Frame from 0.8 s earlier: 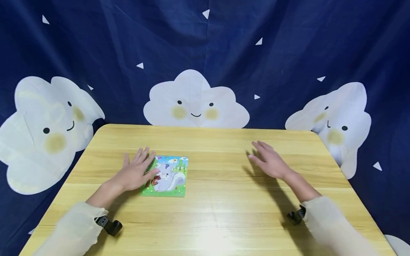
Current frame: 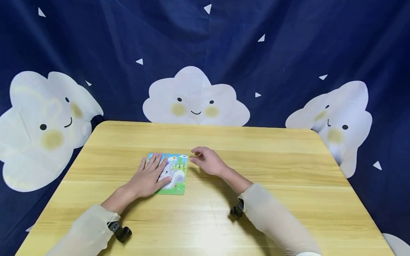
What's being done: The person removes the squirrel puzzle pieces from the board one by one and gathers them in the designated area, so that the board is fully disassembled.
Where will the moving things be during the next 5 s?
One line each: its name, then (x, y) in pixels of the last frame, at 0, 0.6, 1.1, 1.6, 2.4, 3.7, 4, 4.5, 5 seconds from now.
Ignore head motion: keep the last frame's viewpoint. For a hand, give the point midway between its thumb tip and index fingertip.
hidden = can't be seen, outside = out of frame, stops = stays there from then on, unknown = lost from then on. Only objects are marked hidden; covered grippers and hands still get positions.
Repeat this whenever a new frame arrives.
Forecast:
right hand: (190, 156) (181, 160) (179, 160) (181, 159) (184, 160) (181, 156) (181, 155) (181, 155) (187, 154)

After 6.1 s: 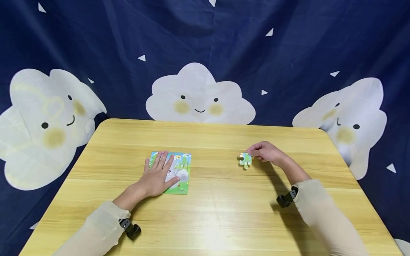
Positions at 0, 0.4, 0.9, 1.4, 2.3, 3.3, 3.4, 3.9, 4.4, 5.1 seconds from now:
corner puzzle piece with small trees and sky: (245, 159) (258, 161) stops
right hand: (247, 153) (260, 155) (261, 156) (261, 156) (237, 148) (191, 156) (186, 157) (177, 161) stops

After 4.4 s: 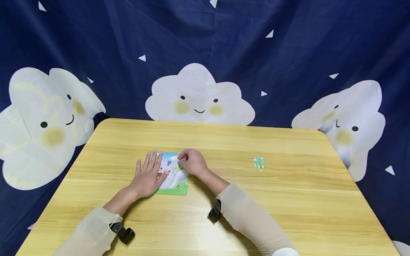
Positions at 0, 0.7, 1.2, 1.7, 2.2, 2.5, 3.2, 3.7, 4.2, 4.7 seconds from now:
puzzle piece with blue sky and squirrel ear: (170, 160) (170, 160) (170, 159) (169, 158) (171, 157) (180, 155) (213, 154) (236, 154) (243, 159) (241, 161)
right hand: (177, 162) (177, 163) (176, 163) (175, 161) (178, 158) (186, 156) (219, 155) (243, 156) (250, 160) (248, 161)

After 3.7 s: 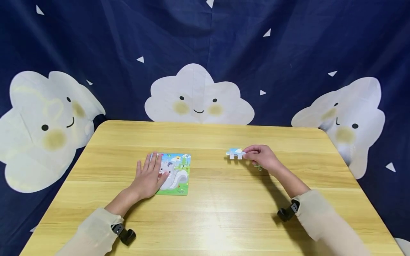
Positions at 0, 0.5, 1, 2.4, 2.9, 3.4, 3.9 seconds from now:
puzzle piece with blue sky and squirrel ear: (236, 154) (242, 158) stops
left hand: (162, 164) (162, 164) (163, 164) (152, 165) stops
right hand: (243, 155) (250, 160) (248, 161) (173, 158) (163, 164) (160, 167) (160, 166)

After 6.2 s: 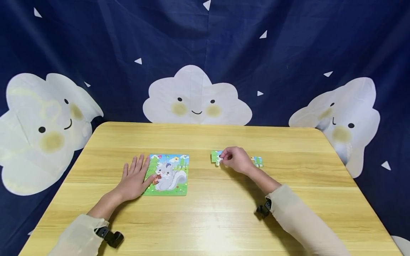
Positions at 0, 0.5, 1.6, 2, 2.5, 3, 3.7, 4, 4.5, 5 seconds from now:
puzzle piece with white squirrel tail: (180, 175) (180, 175) (180, 175) (180, 175) (180, 174) (180, 174) (179, 172) (191, 169) (237, 173) (260, 178)
right hand: (220, 162) (222, 164) (181, 168) (180, 171) (180, 172) (181, 170) (182, 165) (195, 165) (240, 168) (264, 174)

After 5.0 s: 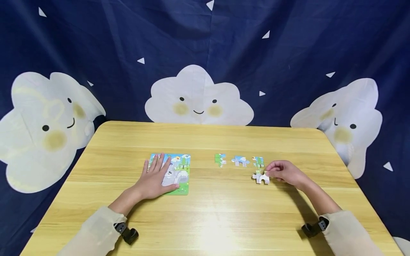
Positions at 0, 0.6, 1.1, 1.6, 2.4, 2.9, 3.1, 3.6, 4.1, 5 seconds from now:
puzzle piece with squirrel face: (170, 174) (170, 174) (170, 174) (170, 174) (168, 172) (168, 171) (169, 170) (195, 167) (231, 170) (241, 177)
right hand: (266, 174) (260, 170) (223, 162) (186, 163) (171, 171) (171, 169) (172, 167) (198, 164) (235, 168) (241, 169)

